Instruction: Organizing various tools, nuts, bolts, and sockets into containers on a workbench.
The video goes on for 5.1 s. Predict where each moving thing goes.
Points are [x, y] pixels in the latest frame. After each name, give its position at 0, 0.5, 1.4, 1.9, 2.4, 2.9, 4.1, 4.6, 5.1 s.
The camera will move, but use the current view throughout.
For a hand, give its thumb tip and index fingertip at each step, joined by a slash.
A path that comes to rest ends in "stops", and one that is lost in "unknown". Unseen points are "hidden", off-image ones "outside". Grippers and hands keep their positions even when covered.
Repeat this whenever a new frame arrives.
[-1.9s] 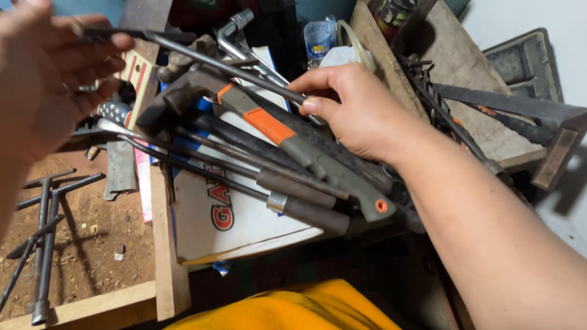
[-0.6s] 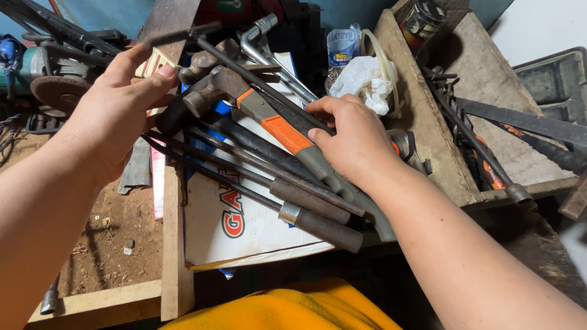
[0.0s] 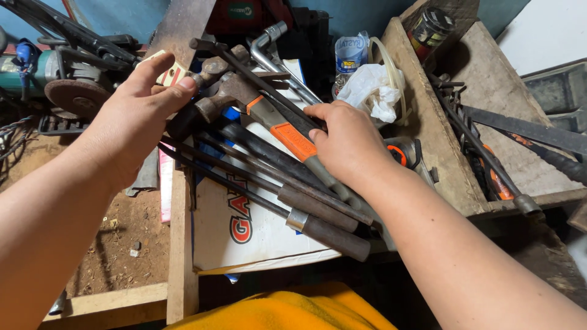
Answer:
dark slim T-handle socket wrench: [47, 248] [47, 248] [47, 248] [56, 287] [34, 189] [111, 105] [272, 82] [275, 86] [287, 85]
left hand: [191, 82]/[171, 56] [186, 91]/[165, 59] [60, 236]/[47, 224] [68, 246]/[66, 237] [26, 161]/[34, 147] [66, 47]/[70, 36] [299, 141]/[281, 88] [297, 154]/[287, 87] [300, 167]/[301, 91]
right hand: [313, 133]/[307, 110] [294, 123]/[291, 98] [97, 220]/[61, 204] [66, 297]/[61, 272] [29, 234]/[46, 225] [132, 171]/[123, 146] [292, 111]/[279, 107] [304, 113]/[294, 103] [318, 115]/[315, 98]

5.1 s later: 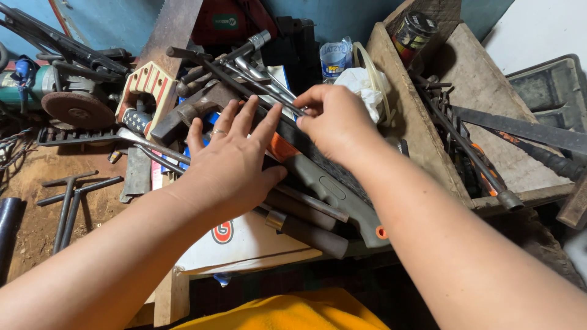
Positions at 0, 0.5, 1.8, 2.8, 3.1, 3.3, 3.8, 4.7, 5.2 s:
rusty T-handle tool with threaded bolt end: [64, 218] [64, 218] [64, 218] [64, 218] [47, 225] [49, 226] [45, 228] outside [80, 100]
left hand: [281, 172]/[281, 100] [286, 173]/[281, 107] [59, 242]/[56, 229] [69, 248]/[46, 246] [65, 259]/[42, 257] [64, 262]/[45, 256] [71, 237]/[49, 255] [7, 190]/[47, 180] [113, 148]/[119, 131]
right hand: [300, 123]/[297, 107] [305, 132]/[301, 113] [75, 240]/[71, 229] [9, 299]/[16, 287] outside/[9, 274] outside/[8, 267] [7, 249]/[19, 234] outside/[1, 166] [66, 113]/[63, 102]

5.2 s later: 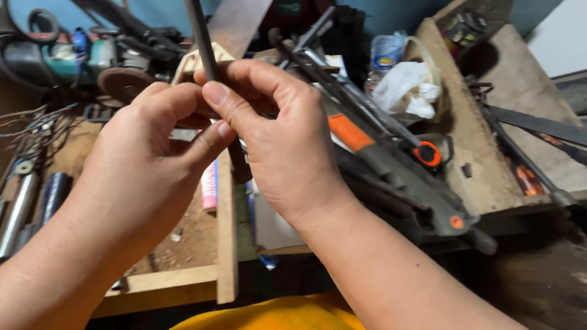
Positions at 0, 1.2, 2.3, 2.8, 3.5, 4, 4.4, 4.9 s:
rusty T-handle tool with threaded bolt end: [213, 78] [318, 102] [317, 95] [303, 97] stops
black T-handle socket wrench with shiny tip: [119, 282] [119, 282] [119, 282] [119, 282] [121, 219] [112, 153] [250, 22] [318, 50]
left hand: [232, 123]/[227, 109] [299, 119]/[299, 90] [305, 160]/[319, 84] [129, 171]/[103, 130] [132, 210]/[143, 208] [132, 157]/[141, 145] [238, 15]/outside [317, 95]/[297, 54]
right hand: [209, 88]/[199, 80] [316, 123]/[309, 119] [322, 135]/[327, 99] [206, 134]/[185, 111] [141, 246]/[161, 203] [152, 201]/[150, 180] [227, 99]/[234, 46] [299, 124]/[294, 97]

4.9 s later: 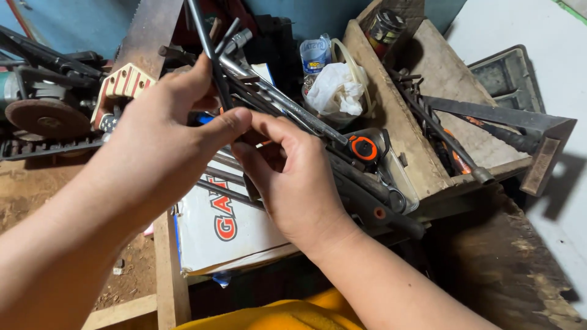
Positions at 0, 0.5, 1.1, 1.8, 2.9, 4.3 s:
black T-handle socket wrench with shiny tip: [220, 82] [219, 116] [223, 125] [274, 90] stops
left hand: [247, 116]/[226, 76] [250, 159]/[216, 102] [242, 175]/[221, 123] [62, 212]/[40, 190] outside [360, 146]/[356, 147]
right hand: [233, 147]/[226, 120] [235, 166]/[235, 151] [248, 188]/[236, 142] [133, 229]/[119, 187] [103, 243]/[99, 209] [387, 152]/[378, 137]

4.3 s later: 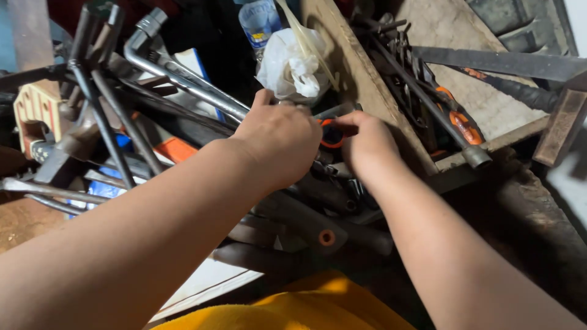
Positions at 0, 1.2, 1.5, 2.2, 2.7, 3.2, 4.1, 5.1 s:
clear plastic container with tape measure, scissors and sockets: [338, 170] [338, 170] [338, 170] [338, 170] [338, 170] [342, 160] [332, 152] [336, 151]
left hand: [298, 148]/[297, 147] [264, 62]/[250, 61] [267, 90]/[276, 95] [286, 146]/[285, 149] [325, 159]/[306, 149] [307, 150]/[318, 152] [315, 157]/[302, 154] [322, 177]/[306, 173]
right hand: [347, 141]/[337, 123] [319, 84]/[306, 87] [326, 92]/[315, 91] [360, 165]/[357, 159] [366, 207]/[368, 204] [355, 210]/[347, 219] [332, 187]/[327, 190] [349, 176]/[347, 177]

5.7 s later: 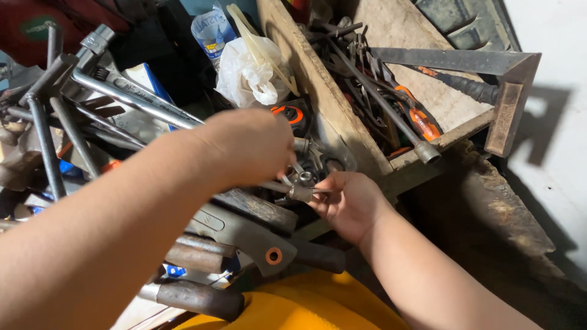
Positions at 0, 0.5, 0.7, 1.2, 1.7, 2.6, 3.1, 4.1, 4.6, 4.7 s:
clear plastic container with tape measure, scissors and sockets: [307, 151] [306, 155] [305, 154] [304, 121] [306, 82] [278, 41] [321, 12] outside outside outside
left hand: [286, 163]/[268, 161] [238, 145]/[254, 144] [255, 131]/[259, 133] [250, 95]/[258, 81] [239, 50]/[243, 27] [223, 89]/[233, 85] [250, 36]/[256, 35] unknown
right hand: [326, 182]/[323, 173] [323, 185]/[321, 184] [325, 189]/[322, 187] [329, 164]/[311, 154] [338, 121]/[330, 108] [381, 24]/[366, 40] [406, 11]/[383, 22] outside unknown

